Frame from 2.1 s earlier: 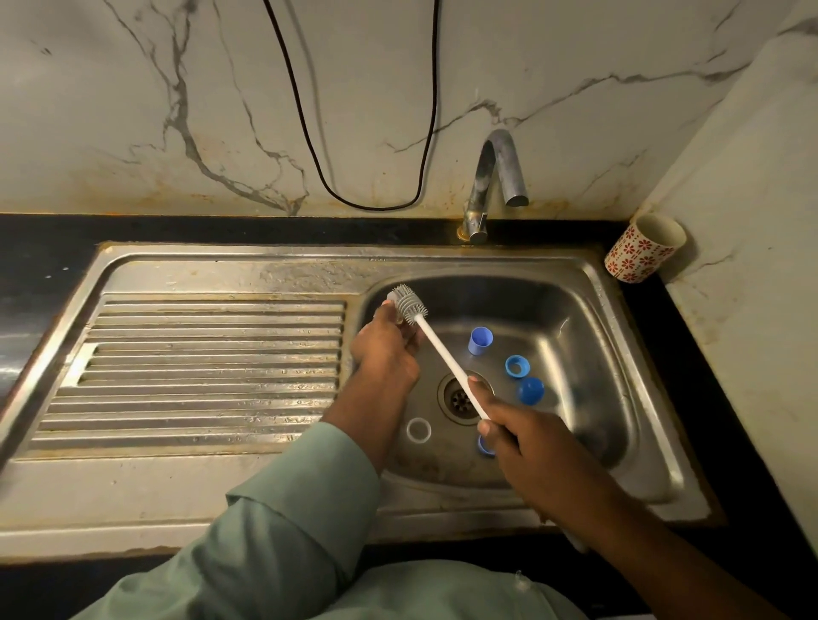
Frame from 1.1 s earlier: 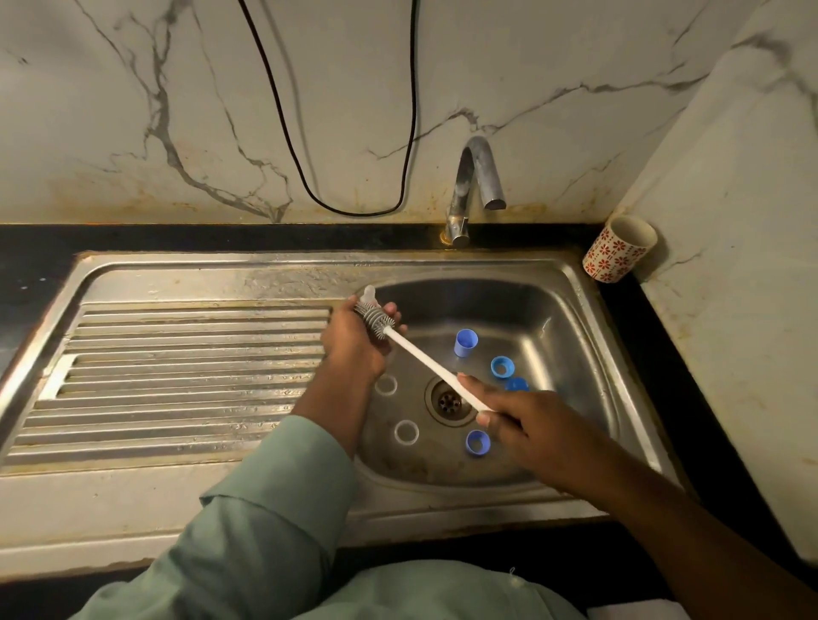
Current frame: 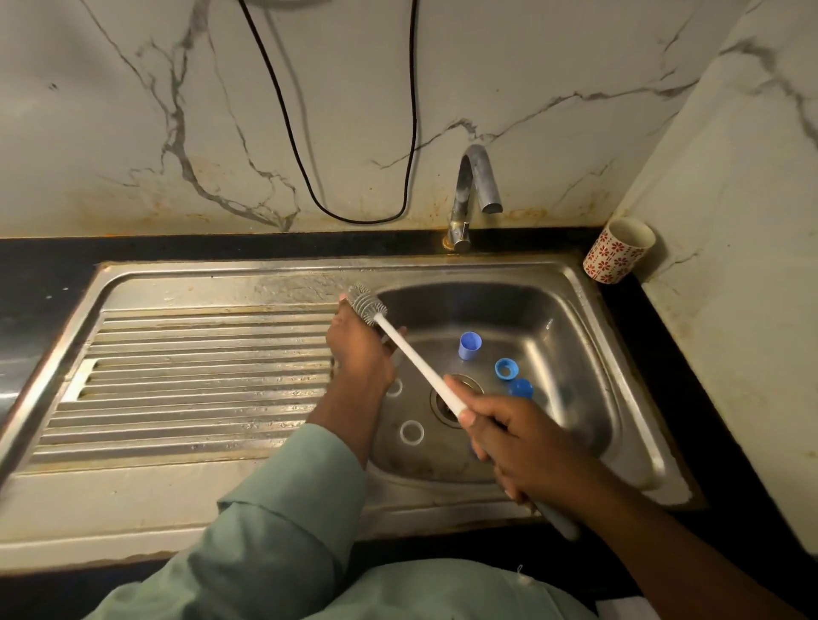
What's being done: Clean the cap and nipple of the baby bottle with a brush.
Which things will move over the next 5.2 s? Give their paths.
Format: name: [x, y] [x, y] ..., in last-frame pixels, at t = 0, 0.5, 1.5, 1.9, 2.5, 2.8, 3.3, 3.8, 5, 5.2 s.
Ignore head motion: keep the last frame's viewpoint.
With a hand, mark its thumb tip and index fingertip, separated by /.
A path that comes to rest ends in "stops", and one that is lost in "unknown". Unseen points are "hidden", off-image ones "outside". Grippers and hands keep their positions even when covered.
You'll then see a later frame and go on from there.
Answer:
white bottle brush with grey bristles: [450, 400] [471, 402] [524, 383] [515, 372] [515, 373] [533, 375] [543, 381] [528, 374] [520, 379] [509, 389]
clear silicone nipple: [349, 299] [368, 309] [433, 420] [455, 457] [455, 457] [455, 457] hidden hidden hidden hidden
clear silicone nipple: hidden hidden hidden hidden hidden hidden [419, 330] [399, 324] [398, 319] [390, 318]
left hand: [350, 296]/[373, 304] [365, 307]/[395, 312] [469, 465]/[463, 460] [458, 426]/[459, 424] [427, 411]/[426, 407] [444, 380]/[441, 375] [420, 328]/[416, 329] [398, 312]/[399, 308] [400, 282]/[418, 298] [375, 274]/[398, 293]
right hand: [461, 403]/[441, 367] [484, 407]/[465, 382] [528, 389]/[514, 359] [519, 378]/[505, 351] [516, 380]/[507, 361] [535, 383]/[525, 362] [549, 395]/[530, 371] [545, 392]/[524, 353] [532, 392]/[517, 373] [514, 397]/[497, 380]

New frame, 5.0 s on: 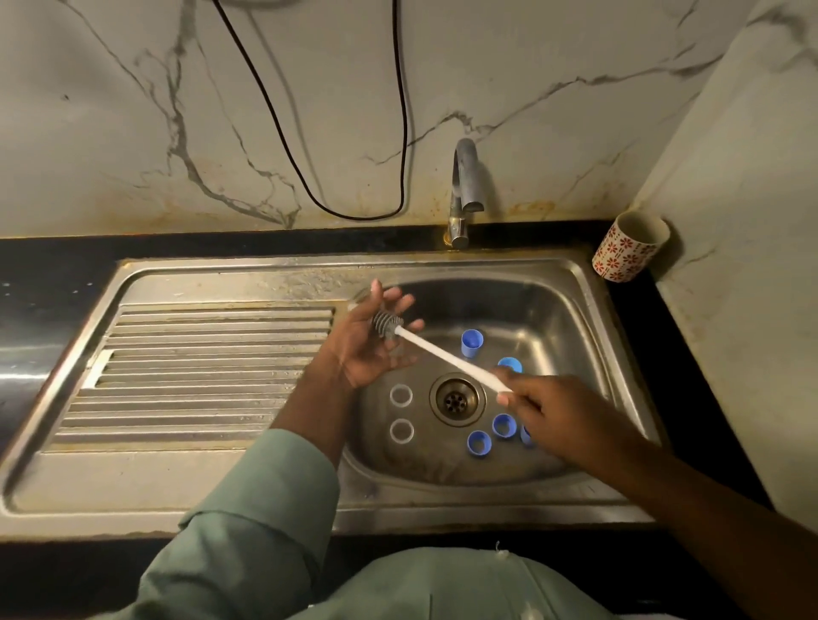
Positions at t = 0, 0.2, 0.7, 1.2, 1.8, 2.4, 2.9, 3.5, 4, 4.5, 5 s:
white bottle brush with grey bristles: [496, 384] [483, 394] [492, 375] [489, 401] [519, 359] [532, 362] [468, 411] [448, 410] [478, 388] [488, 404] [485, 405]
clear silicone nipple: [377, 320] [369, 319] [376, 305] [381, 309] [394, 361] [390, 370] [364, 318] [341, 319] [363, 299] [380, 329] [373, 322]
left hand: [379, 282]/[398, 298] [356, 274]/[375, 293] [365, 264]/[379, 285] [371, 267]/[377, 279] [396, 391]/[395, 371] [412, 415]/[415, 391] [400, 342]/[357, 302] [370, 324]/[332, 296] [405, 332]/[347, 287] [385, 341]/[389, 343] [396, 334]/[398, 325]
right hand: [505, 397]/[494, 377] [486, 403]/[473, 383] [493, 401]/[479, 374] [489, 396]/[475, 405] [544, 370]/[518, 336] [571, 373]/[539, 340] [478, 423]/[465, 417] [449, 415]/[450, 418] [476, 395]/[470, 381] [490, 408]/[480, 398] [484, 409]/[475, 414]

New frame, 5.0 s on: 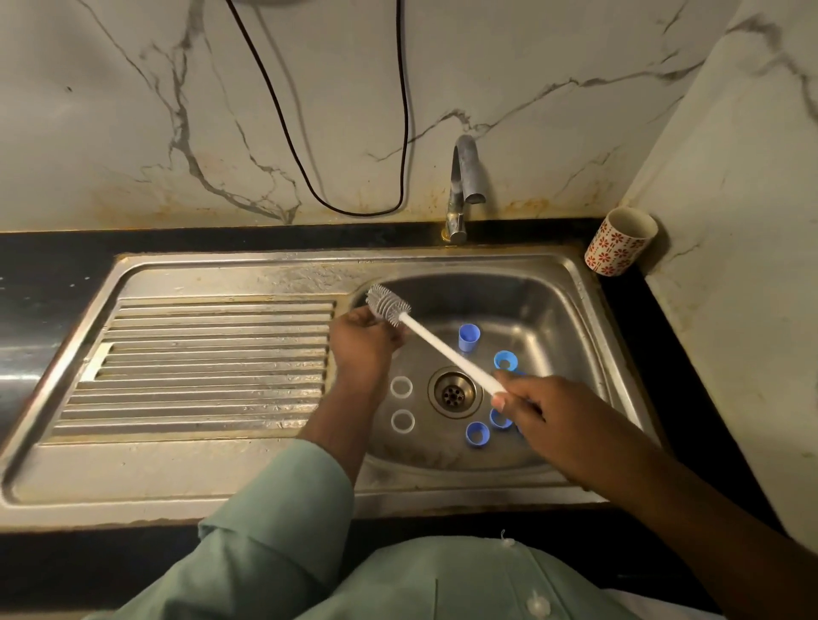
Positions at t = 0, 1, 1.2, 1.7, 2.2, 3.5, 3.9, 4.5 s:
white bottle brush with grey bristles: [489, 385] [512, 359] [482, 400] [470, 378] [471, 372] [397, 397] [408, 397] [445, 390]
clear silicone nipple: [377, 311] [388, 310] [373, 305] [382, 279] [387, 269] [342, 304] [350, 295] [364, 295]
left hand: [399, 322]/[402, 313] [396, 308]/[397, 308] [369, 301]/[381, 299] [370, 291]/[390, 289] [375, 292]/[398, 291] [332, 296]/[350, 297] [353, 295]/[358, 297] [345, 290]/[368, 316]
right hand: [489, 387]/[480, 393] [521, 370]/[505, 365] [486, 403]/[471, 392] [472, 388]/[462, 379] [475, 383]/[462, 382] [389, 400]/[387, 368] [394, 394]/[393, 368] [444, 397]/[431, 394]

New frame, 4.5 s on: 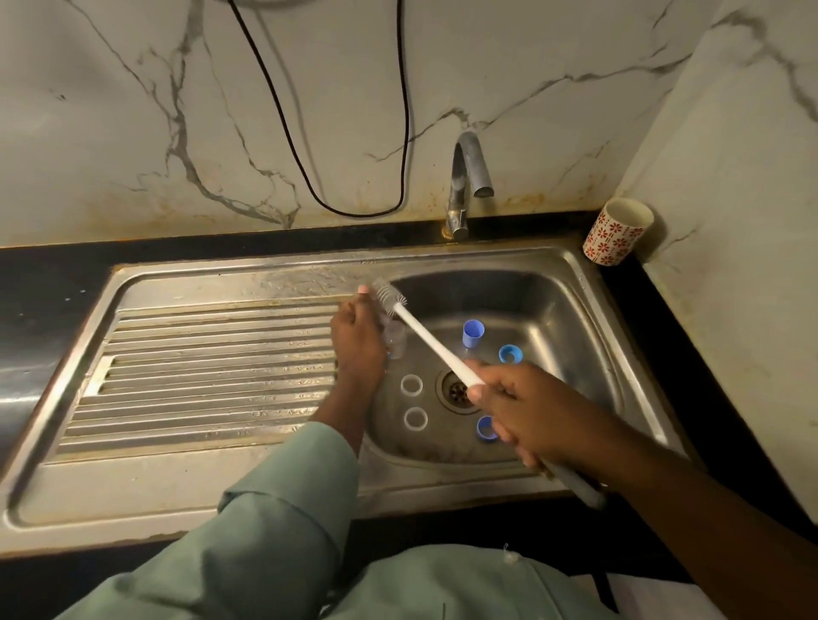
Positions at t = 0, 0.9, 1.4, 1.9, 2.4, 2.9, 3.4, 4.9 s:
white bottle brush with grey bristles: [472, 380] [511, 382] [531, 370] [513, 369] [519, 388] [513, 375] [556, 360] [569, 365]
clear silicone nipple: [378, 293] [408, 282] [414, 276] [413, 280] [403, 300] [418, 307] [467, 323] hidden
left hand: [359, 288]/[383, 313] [406, 292]/[422, 289] [405, 288]/[421, 281] [413, 293]/[433, 284] [407, 299]/[429, 293] [420, 309]/[435, 304] [454, 312]/[471, 325] [515, 444]/[489, 411]
right hand: [472, 386]/[457, 385] [514, 394]/[493, 367] [532, 383]/[512, 339] [509, 377]/[491, 342] [516, 401]/[494, 368] [519, 386]/[499, 361] [559, 363]/[542, 353] [566, 368]/[561, 342]

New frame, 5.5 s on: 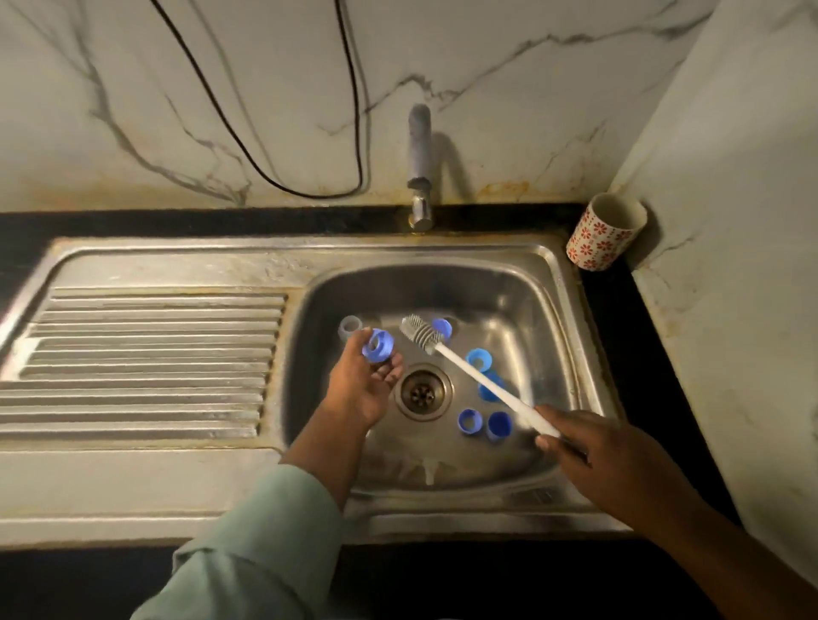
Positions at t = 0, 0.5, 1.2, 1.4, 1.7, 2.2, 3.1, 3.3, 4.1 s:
white bottle brush with grey bristles: [533, 418] [520, 403] [550, 399] [524, 395] [537, 399] [586, 418] [485, 410] [496, 397] [433, 430]
blue bottle screw ring: [377, 345] [408, 388] [442, 436] stops
tall blue bottle cap: [498, 424] [498, 424] [498, 424] [498, 424] [481, 395] [450, 340] [367, 300] [368, 306] [332, 285]
left hand: [377, 331]/[385, 337] [435, 384]/[415, 385] [443, 438]/[432, 407] [424, 391]/[419, 380] [500, 449]/[505, 405] [455, 332]/[461, 343] [371, 295]/[361, 281] [367, 310]/[365, 286] [330, 241]/[352, 255]
right hand: [536, 442]/[527, 407] [519, 428]/[509, 388] [545, 410]/[544, 373] [520, 405]/[517, 369] [531, 411]/[530, 371] [584, 443]/[580, 398] [485, 417]/[472, 381] [501, 407]/[489, 381] [438, 442]/[420, 438]

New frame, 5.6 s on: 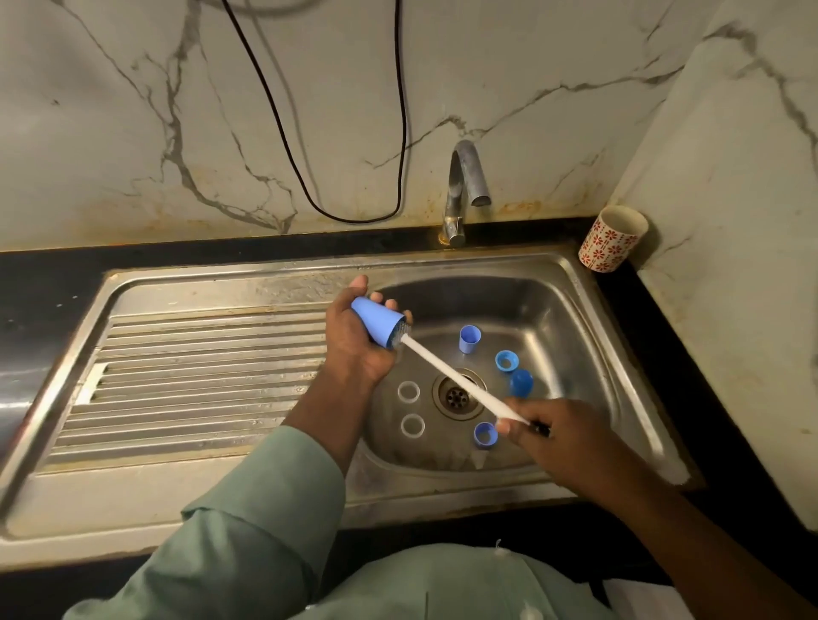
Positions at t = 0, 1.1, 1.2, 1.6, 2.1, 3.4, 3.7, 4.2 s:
white bottle brush with grey bristles: [501, 409] [523, 377] [519, 365] [545, 339] [539, 347] [535, 350] [536, 350] [534, 370]
tall blue bottle cap: [380, 321] [369, 324] [373, 325] [383, 314] [389, 308] [381, 305] stops
left hand: [372, 282]/[377, 294] [361, 294]/[370, 300] [364, 294]/[372, 301] [365, 279]/[363, 291] [379, 277]/[361, 291] [362, 293]/[353, 287] [369, 290]/[358, 281] [361, 289]/[354, 278]
right hand: [495, 423]/[489, 410] [524, 408]/[530, 375] [530, 394]/[536, 367] [554, 342]/[570, 344] [561, 372]/[561, 348] [558, 363]/[560, 369] [561, 362]/[554, 368] [558, 382]/[549, 392]

